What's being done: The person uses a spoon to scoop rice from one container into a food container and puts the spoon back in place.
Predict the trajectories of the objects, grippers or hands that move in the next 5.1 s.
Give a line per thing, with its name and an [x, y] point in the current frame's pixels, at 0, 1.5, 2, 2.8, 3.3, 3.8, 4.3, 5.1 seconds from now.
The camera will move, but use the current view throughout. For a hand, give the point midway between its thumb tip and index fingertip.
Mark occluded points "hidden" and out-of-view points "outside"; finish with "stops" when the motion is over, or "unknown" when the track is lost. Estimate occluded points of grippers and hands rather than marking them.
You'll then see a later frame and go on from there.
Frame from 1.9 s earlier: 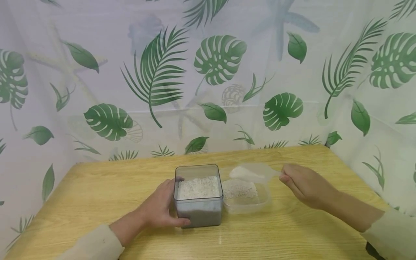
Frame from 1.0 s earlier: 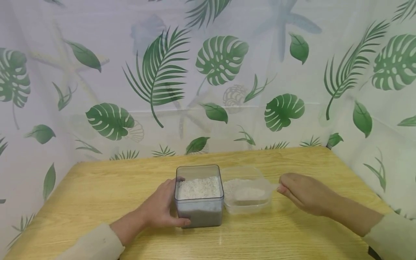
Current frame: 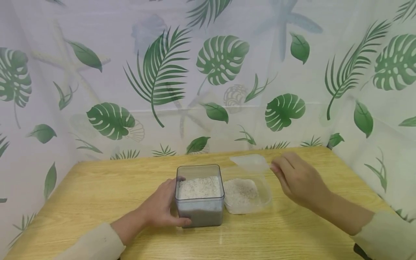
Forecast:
translucent plastic scoop: [252, 163] [203, 178] [207, 182] [209, 186] stops
right hand: [273, 163] [224, 169] [224, 176] [228, 174] [232, 177] stops

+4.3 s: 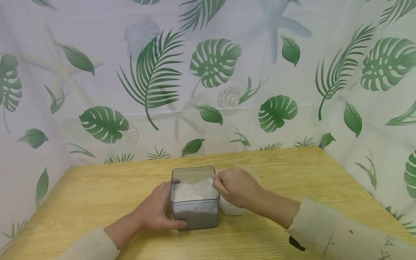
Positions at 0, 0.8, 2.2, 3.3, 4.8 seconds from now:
translucent plastic scoop: [203, 187] [204, 188] [201, 188] [238, 173] [277, 185]
right hand: [226, 179] [228, 179] [234, 183] [269, 175] [302, 182]

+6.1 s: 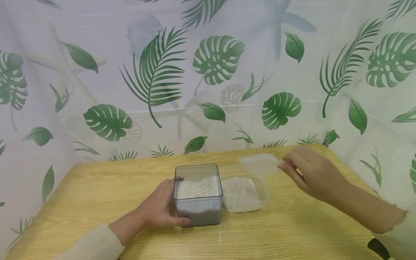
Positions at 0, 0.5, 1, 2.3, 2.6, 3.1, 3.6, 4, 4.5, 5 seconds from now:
translucent plastic scoop: [261, 164] [221, 166] [198, 181] [202, 187] [202, 187] [201, 188] [202, 186] [202, 185] [211, 177] [242, 169]
right hand: [282, 164] [245, 166] [219, 176] [225, 180] [227, 180] [226, 183] [232, 180] [234, 179] [245, 172] [272, 167]

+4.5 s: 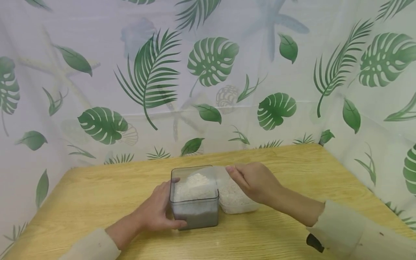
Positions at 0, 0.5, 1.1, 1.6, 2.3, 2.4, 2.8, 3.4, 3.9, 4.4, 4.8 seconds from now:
translucent plastic scoop: [207, 178] [238, 169] [253, 180] [253, 182] [257, 182] [258, 181] [256, 177] [251, 183] stops
right hand: [241, 173] [267, 167] [280, 175] [281, 178] [283, 178] [283, 177] [281, 178] [277, 183] stops

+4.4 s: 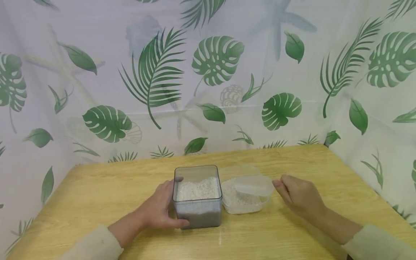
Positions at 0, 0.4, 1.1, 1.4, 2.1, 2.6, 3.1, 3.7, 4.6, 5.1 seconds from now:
translucent plastic scoop: [254, 186] [254, 187] [257, 175] [244, 163] [208, 181] [199, 188] [198, 190] [197, 191] [199, 187] [205, 181]
right hand: [282, 185] [281, 186] [284, 176] [273, 163] [235, 168] [221, 175] [220, 183] [220, 185] [225, 179] [233, 173]

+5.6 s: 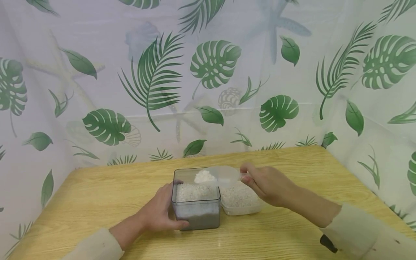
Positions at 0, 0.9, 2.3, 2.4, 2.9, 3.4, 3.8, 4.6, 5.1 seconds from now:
translucent plastic scoop: [220, 176] [249, 174] [229, 150] [221, 151] [202, 176] [197, 182] [199, 185] [204, 191] [205, 188]
right hand: [245, 173] [269, 172] [249, 155] [244, 156] [220, 168] [211, 180] [215, 179] [215, 174] [225, 172]

